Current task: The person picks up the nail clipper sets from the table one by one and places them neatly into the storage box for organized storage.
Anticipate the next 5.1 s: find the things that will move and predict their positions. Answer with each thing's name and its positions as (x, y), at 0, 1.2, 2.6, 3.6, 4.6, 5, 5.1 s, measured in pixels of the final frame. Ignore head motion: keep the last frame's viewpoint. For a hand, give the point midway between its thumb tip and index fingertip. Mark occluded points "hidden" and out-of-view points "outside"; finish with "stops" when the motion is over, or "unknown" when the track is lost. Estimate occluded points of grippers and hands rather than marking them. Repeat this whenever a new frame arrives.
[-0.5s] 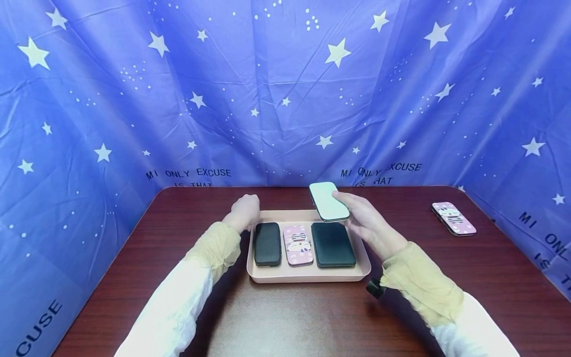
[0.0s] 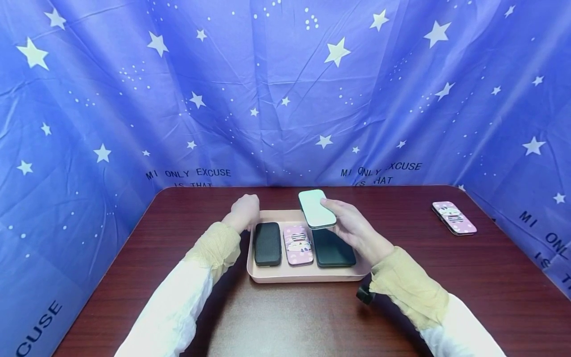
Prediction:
mint green nail clipper case: (317, 208) (299, 231) (298, 241) stops
right hand: (328, 201) (311, 224) (308, 233) (312, 242) (312, 231) (308, 226) (308, 221)

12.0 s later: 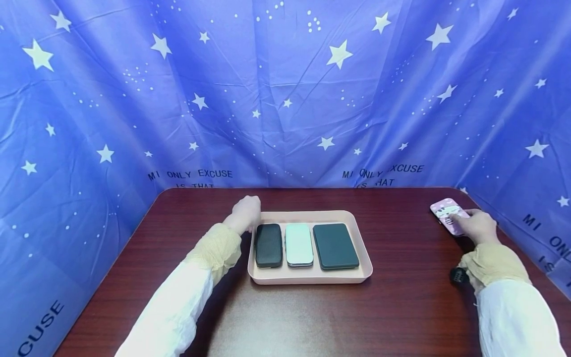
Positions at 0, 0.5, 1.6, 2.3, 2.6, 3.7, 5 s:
pink cartoon nail clipper case: (452, 216) (451, 216) hidden hidden hidden (415, 171) (393, 187)

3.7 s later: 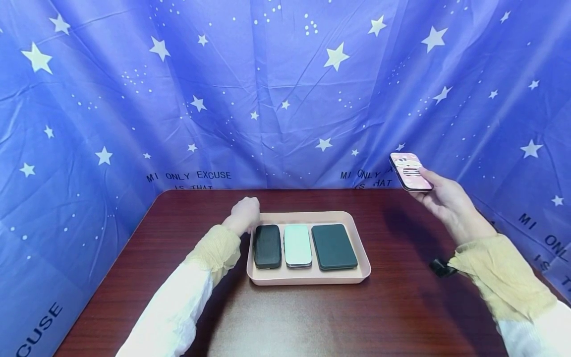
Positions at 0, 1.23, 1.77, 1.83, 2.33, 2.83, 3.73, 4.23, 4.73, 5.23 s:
pink cartoon nail clipper case: (411, 172) (389, 187) (378, 197) (376, 198) (361, 208) (349, 221) (335, 234) (333, 235) stops
right hand: (427, 170) (404, 186) (393, 197) (391, 197) (375, 207) (362, 216) (349, 230) stops

